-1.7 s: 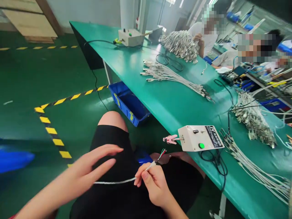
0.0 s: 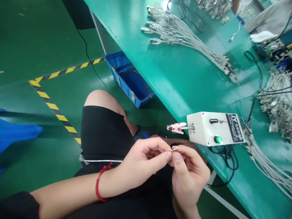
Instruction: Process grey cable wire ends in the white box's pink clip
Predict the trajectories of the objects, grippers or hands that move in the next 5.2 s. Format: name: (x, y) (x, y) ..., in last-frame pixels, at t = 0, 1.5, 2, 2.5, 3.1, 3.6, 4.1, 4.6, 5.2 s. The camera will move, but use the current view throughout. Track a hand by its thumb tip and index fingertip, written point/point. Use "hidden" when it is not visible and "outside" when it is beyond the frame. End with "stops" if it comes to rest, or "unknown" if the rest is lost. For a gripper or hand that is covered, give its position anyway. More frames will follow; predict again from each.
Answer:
grey cable with exposed wire ends: (120, 161) (121, 147) (121, 143) (121, 141) (122, 142) (123, 144) (123, 148) (121, 151) (119, 158)
left hand: (176, 157)/(174, 160) (164, 133)/(164, 133) (164, 129)/(164, 130) (165, 130)/(164, 130) (165, 130)/(166, 131) (165, 131)/(165, 133) (165, 133)/(164, 134) (165, 134)/(164, 134) (165, 150)/(163, 150)
right hand: (173, 155)/(176, 150) (185, 135)/(181, 125) (189, 130)/(182, 127) (188, 129)/(182, 128) (188, 129)/(181, 127) (182, 143)/(182, 140) (205, 146)/(224, 145) (205, 146)/(223, 145) (167, 151)/(168, 145)

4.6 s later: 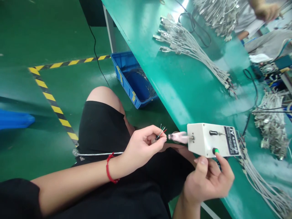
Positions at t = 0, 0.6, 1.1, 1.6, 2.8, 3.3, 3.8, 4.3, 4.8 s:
grey cable with exposed wire ends: (120, 153) (119, 160) (119, 160) (120, 160) (118, 154) (119, 152) (119, 152) (118, 152) (122, 144)
left hand: (165, 140)/(164, 140) (165, 156)/(163, 156) (165, 158)/(165, 158) (165, 160)/(167, 158) (163, 156)/(166, 154) (163, 161)/(168, 162) (164, 162)/(168, 162) (162, 153)/(164, 151) (163, 143)/(165, 141)
right hand: (203, 156)/(220, 156) (167, 157)/(167, 151) (169, 157)/(171, 155) (171, 157)/(172, 157) (172, 154)/(170, 155) (168, 151)/(169, 149) (171, 151)/(170, 153) (176, 148)/(172, 146) (185, 142)/(180, 131)

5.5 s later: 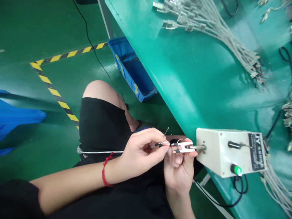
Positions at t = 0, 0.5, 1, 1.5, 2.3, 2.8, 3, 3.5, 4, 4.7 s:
grey cable with exposed wire ends: (121, 152) (122, 151) (122, 152) (121, 155) (116, 161) (115, 165) (115, 165) (118, 161) (120, 156) (121, 156)
left hand: (166, 148)/(169, 147) (168, 149)/(171, 148) (169, 150)/(172, 150) (168, 150)/(171, 150) (165, 157)/(166, 157) (166, 168)/(171, 171) (167, 170)/(171, 172) (166, 156)/(167, 155) (167, 153)/(169, 152) (168, 153)/(172, 153)
right hand: (195, 150)/(186, 140) (195, 151)/(184, 139) (213, 182)/(233, 180) (217, 174)/(243, 173) (196, 176)/(202, 174) (174, 162)/(173, 159) (176, 156)/(173, 151) (198, 152)/(188, 137) (197, 150)/(187, 144) (200, 153)/(187, 140)

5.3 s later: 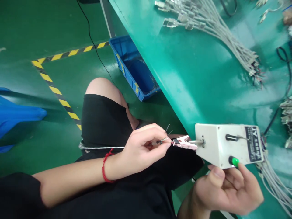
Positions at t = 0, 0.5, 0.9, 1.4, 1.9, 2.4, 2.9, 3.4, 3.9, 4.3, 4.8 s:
grey cable with exposed wire ends: (122, 147) (120, 150) (115, 156) (113, 160) (112, 160) (117, 152) (120, 148) (121, 150) (121, 151) (120, 152) (115, 156)
left hand: (169, 145)/(172, 144) (168, 146)/(169, 145) (165, 158)/(167, 157) (167, 170)/(169, 169) (163, 158)/(165, 158) (166, 148)/(167, 147) (169, 145)/(170, 145) (169, 146)/(170, 148) (169, 146)/(168, 149) (169, 147)/(169, 149) (164, 150)/(163, 150)
right hand: (218, 165)/(245, 166) (218, 169)/(264, 178) (171, 166)/(174, 159) (171, 167)/(173, 165) (185, 150)/(175, 144) (197, 144)/(190, 139) (197, 144)/(189, 139) (189, 159)/(186, 150) (212, 163)/(242, 166) (210, 162)/(247, 166) (174, 165)/(178, 156)

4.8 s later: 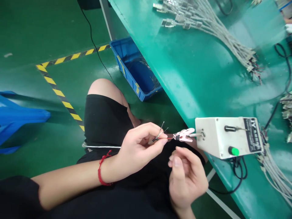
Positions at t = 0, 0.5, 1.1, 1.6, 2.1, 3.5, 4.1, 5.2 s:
grey cable with exposed wire ends: (120, 147) (118, 151) (117, 158) (116, 160) (115, 160) (119, 152) (120, 147) (125, 142)
left hand: (165, 142)/(165, 141) (167, 154)/(170, 155) (168, 161)/(168, 163) (170, 166)/(165, 164) (169, 163)/(164, 164) (165, 160)/(171, 166) (165, 146)/(166, 145) (169, 137)/(170, 138)
right hand: (176, 157)/(179, 147) (171, 155)/(173, 151) (179, 163)/(178, 158) (172, 164)/(174, 164) (176, 163)/(178, 159) (180, 150)/(173, 151) (189, 140)/(183, 125) (198, 135)/(188, 129)

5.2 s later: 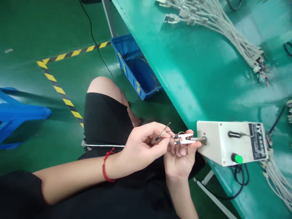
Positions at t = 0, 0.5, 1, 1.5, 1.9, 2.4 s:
grey cable with exposed wire ends: (122, 146) (123, 148) (124, 147) (122, 148) (122, 149) (116, 155)
left hand: (169, 142)/(170, 143) (169, 143)/(170, 143) (169, 142)/(168, 145) (169, 144)/(167, 145) (170, 144)/(168, 144) (166, 155)/(167, 154)
right hand: (199, 140)/(189, 133) (200, 141)/(189, 132) (201, 162)/(223, 160) (211, 160)/(244, 161) (213, 160)/(253, 163) (177, 160)/(179, 153)

